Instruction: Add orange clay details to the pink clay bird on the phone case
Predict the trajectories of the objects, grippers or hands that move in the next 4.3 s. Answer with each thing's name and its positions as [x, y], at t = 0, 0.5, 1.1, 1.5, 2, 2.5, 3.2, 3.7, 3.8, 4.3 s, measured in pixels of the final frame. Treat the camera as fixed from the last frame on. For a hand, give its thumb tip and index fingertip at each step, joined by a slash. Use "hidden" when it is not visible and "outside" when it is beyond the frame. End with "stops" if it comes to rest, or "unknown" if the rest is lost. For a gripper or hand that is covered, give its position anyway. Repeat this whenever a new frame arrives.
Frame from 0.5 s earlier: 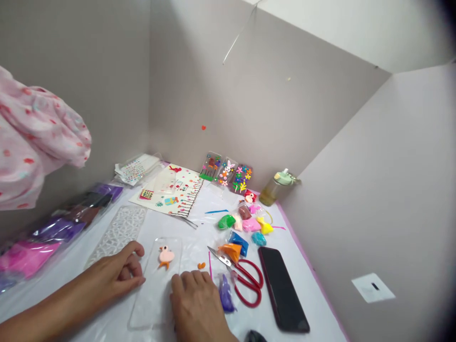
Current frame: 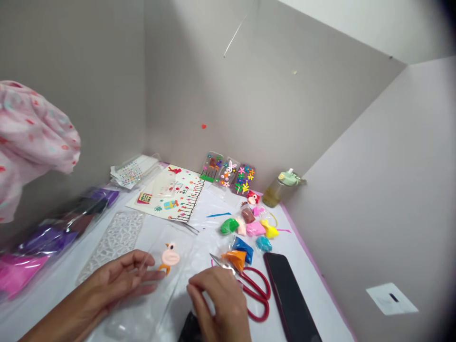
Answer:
clear phone case with pink clay bird: [153, 280] [179, 295] [175, 308] [176, 309] [175, 312] [175, 316] [175, 319] [175, 324] stops
left hand: [149, 270]/[151, 265] [165, 291]/[167, 281] [160, 282]/[170, 269] [165, 286]/[176, 274] [166, 287]/[175, 276] [165, 290]/[174, 278] [166, 292]/[177, 278] [165, 300]/[178, 287] stops
right hand: [196, 282]/[189, 293] [214, 279]/[207, 271] [205, 287]/[196, 281] [204, 286]/[197, 278] [201, 289]/[196, 283] [200, 291]/[194, 291] [202, 295]/[196, 293] [199, 299]/[193, 304] [199, 300]/[193, 306] [198, 304]/[194, 301]

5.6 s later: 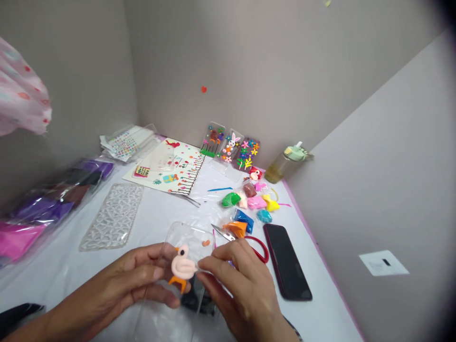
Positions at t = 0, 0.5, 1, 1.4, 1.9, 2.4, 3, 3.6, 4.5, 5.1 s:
clear phone case with pink clay bird: [177, 285] [177, 286] [177, 286] [178, 286] [178, 287] [178, 287] [178, 288] [174, 260] [173, 273] [187, 263]
left hand: [171, 267]/[181, 257] [171, 268]/[181, 257] [171, 267]/[181, 256] [173, 269]/[184, 259] [172, 268]/[183, 258] [172, 268]/[182, 257] [172, 269]/[182, 258] [167, 243]/[172, 235] [169, 251]/[177, 241] [155, 246]/[156, 235]
right hand: [201, 269]/[198, 268] [201, 270]/[197, 270] [203, 269]/[197, 270] [201, 270]/[197, 270] [204, 269]/[198, 269] [203, 270]/[197, 270] [204, 270]/[197, 271] [225, 246]/[218, 255] [203, 252]/[205, 254] [194, 265]/[194, 258]

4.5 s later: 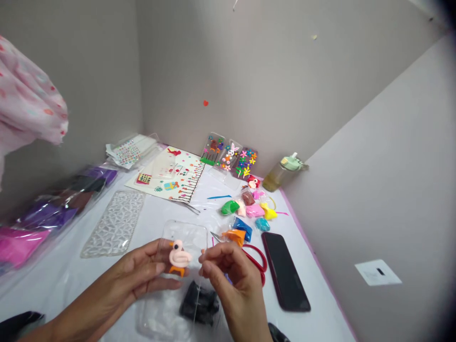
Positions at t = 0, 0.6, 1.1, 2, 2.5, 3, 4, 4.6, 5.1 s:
clear phone case with pink clay bird: [175, 279] [189, 270] [197, 268] [195, 270] [195, 271] [195, 263] [185, 283] [183, 284] [181, 288]
left hand: [172, 257]/[178, 247] [158, 253]/[159, 241] [180, 258]/[193, 265] [178, 260]/[193, 262] [179, 260]/[195, 266] unknown
right hand: [204, 259]/[206, 260] [195, 271]/[196, 265] [202, 277]/[196, 267] [198, 279]/[192, 273] [196, 282]/[187, 280] [210, 271]/[206, 268] [216, 264]/[206, 263] [220, 266]/[207, 265] [218, 264]/[204, 267]

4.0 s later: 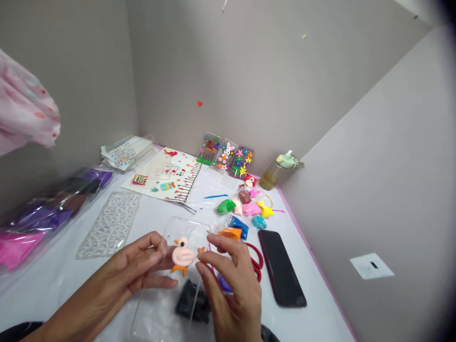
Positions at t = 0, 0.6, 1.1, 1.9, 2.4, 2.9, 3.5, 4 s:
clear phone case with pink clay bird: [177, 279] [174, 281] [173, 284] [171, 287] [173, 276] [175, 273] [180, 267] [185, 263]
left hand: [166, 248]/[162, 263] [166, 250]/[161, 264] [165, 252]/[161, 267] [166, 251]/[162, 266] [166, 242]/[163, 257] [164, 245]/[170, 249] [163, 250]/[160, 236] unknown
right hand: [208, 260]/[198, 259] [212, 262]/[198, 261] [210, 261]/[195, 263] [206, 264]/[195, 269] [209, 258]/[217, 234] [205, 254]/[212, 236] [192, 263]/[194, 260] [197, 262]/[200, 265]

